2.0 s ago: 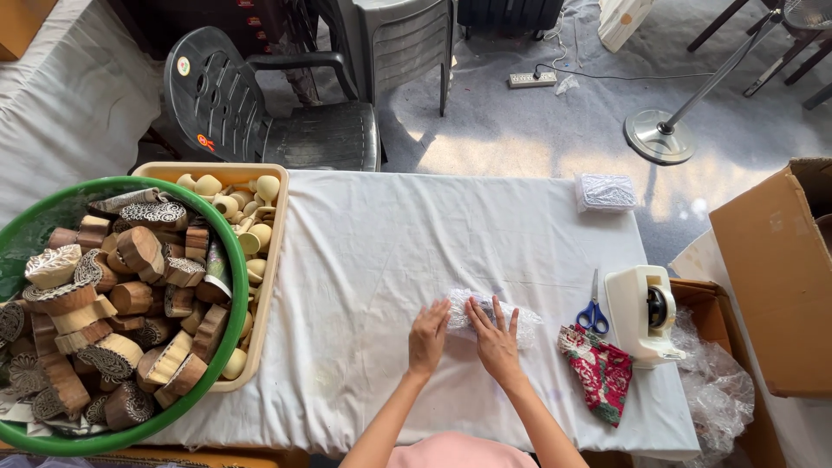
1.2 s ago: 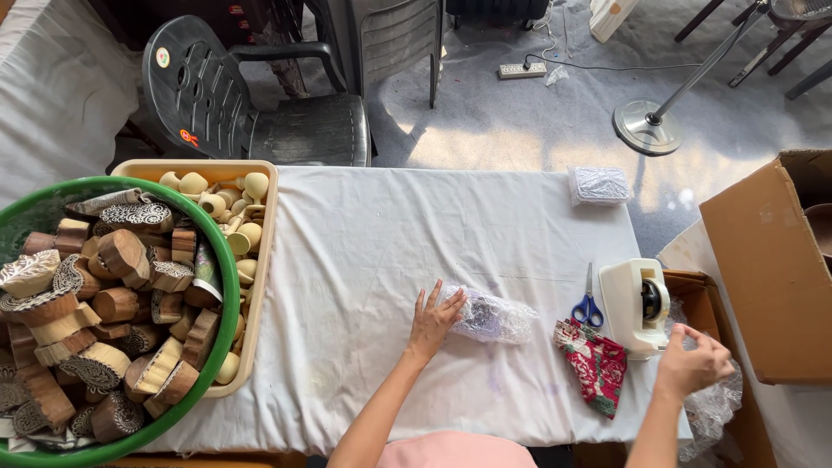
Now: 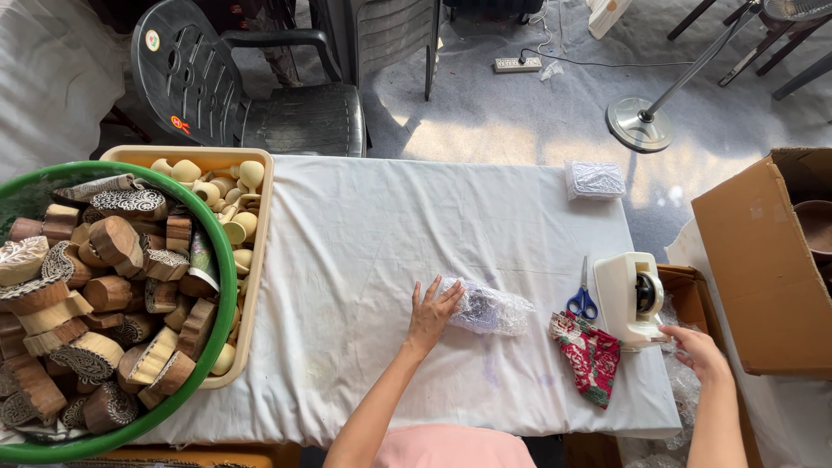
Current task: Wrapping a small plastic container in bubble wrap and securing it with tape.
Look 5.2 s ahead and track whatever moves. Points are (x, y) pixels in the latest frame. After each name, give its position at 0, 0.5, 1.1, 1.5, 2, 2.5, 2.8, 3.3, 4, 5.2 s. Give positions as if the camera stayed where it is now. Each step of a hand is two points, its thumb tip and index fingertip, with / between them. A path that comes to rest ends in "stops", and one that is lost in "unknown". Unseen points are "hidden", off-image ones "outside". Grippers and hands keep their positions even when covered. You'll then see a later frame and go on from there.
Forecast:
small plastic container in bubble wrap: (485, 308) (485, 309) (483, 311) (484, 308) (484, 309) (484, 308) (477, 307) (477, 304) (476, 304) (465, 314)
strip of clear tape: hidden (664, 343) (650, 350) (651, 345) (655, 348) (557, 337) (472, 295) (469, 299) (476, 304) hidden
left hand: (458, 309)/(463, 289) (458, 309)/(463, 289) (454, 311)/(460, 290) (455, 310)/(460, 289) (456, 310)/(461, 289) (456, 309)/(461, 289) (455, 308)/(460, 288) (454, 308)/(460, 287) (456, 306)/(461, 287) (441, 293)/(440, 292)
right hand: (660, 326)/(662, 333) (668, 348)/(663, 345) (652, 352)/(668, 354) (656, 344)/(671, 351) (651, 348)/(666, 352) (558, 340)/(568, 337) (468, 304)/(478, 294) (461, 305)/(475, 299) (468, 309)/(485, 309) (497, 289)/(492, 289)

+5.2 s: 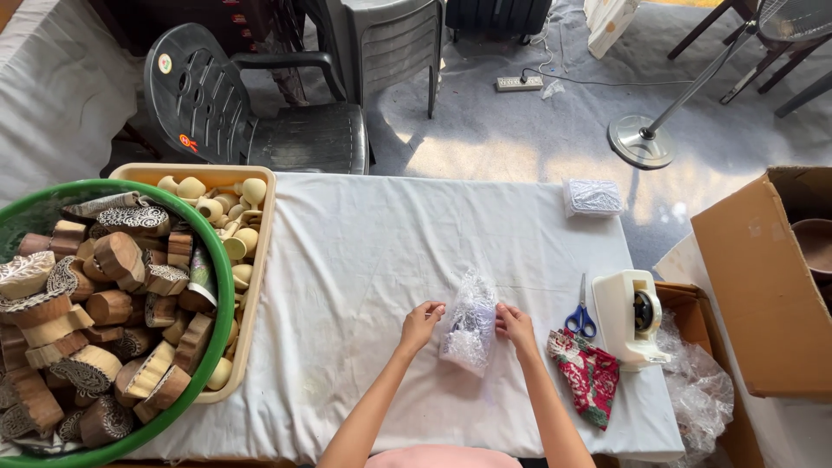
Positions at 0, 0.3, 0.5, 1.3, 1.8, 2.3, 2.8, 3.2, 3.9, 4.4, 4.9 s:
left hand: (443, 306)/(443, 305) (465, 288)/(463, 290) (472, 289)/(463, 281) (461, 293)/(463, 285) (457, 318)/(467, 302) (465, 328)/(465, 309) (468, 363)/(460, 314) (466, 363)/(461, 318) (474, 346)/(459, 305) (473, 339)/(456, 302) (474, 349)/(463, 306)
right hand: (500, 303)/(495, 303) (490, 297)/(489, 297) (489, 296)/(488, 299) (476, 304)/(474, 293) (482, 316)/(475, 298) (480, 326)/(470, 312) (467, 342)/(468, 318) (461, 346)/(466, 320) (477, 334)/(487, 319) (470, 322)/(466, 301) (478, 327)/(466, 307)

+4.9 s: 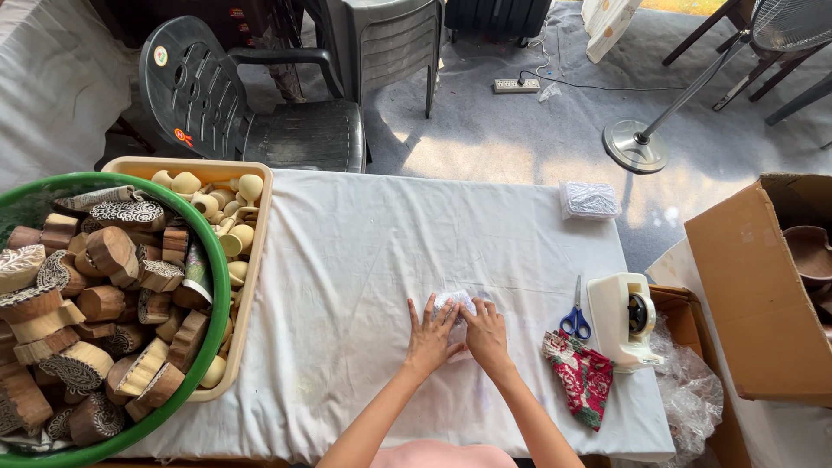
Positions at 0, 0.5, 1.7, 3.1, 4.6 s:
strip of clear tape: hidden hidden (657, 325) (624, 427) (460, 312)
right hand: (473, 325)/(462, 306) (671, 355)/(677, 355) (667, 329)/(667, 337) (616, 418)/(631, 421) (459, 309)/(483, 310)

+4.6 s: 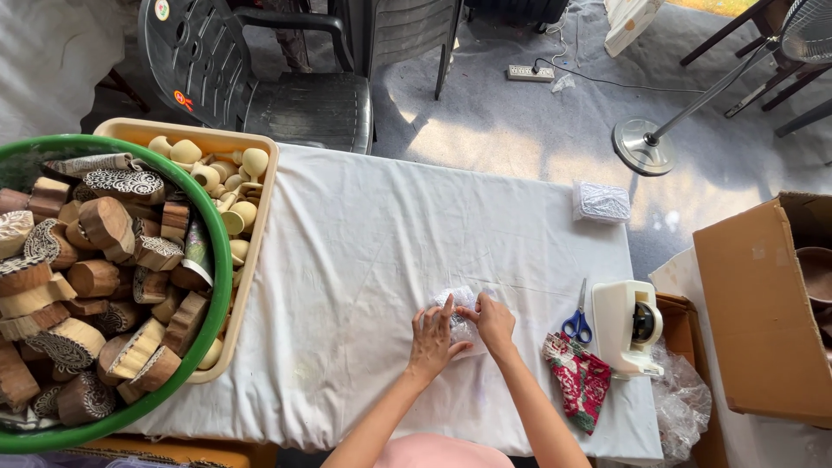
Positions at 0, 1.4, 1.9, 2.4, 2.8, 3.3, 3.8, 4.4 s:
small plastic container in bubble wrap: (462, 324) (460, 295) (439, 308) (443, 314) stops
red floral cloth: (580, 378) (580, 378) (580, 378) (580, 378) (580, 378) (580, 378) (579, 367) (442, 365)
left hand: (473, 348)/(449, 298) (455, 313)/(439, 287) (444, 337)/(460, 322) (434, 316)/(423, 294) (427, 301)/(418, 279) (427, 304)/(415, 281) (448, 345)/(409, 296) (440, 337)/(408, 297)
right hand: (459, 309)/(484, 311) (502, 287)/(471, 285) (467, 299)/(456, 297) (460, 308)/(475, 291) (450, 309)/(464, 284) (442, 309)/(460, 284) (568, 385)/(567, 366) (468, 363)/(450, 356)

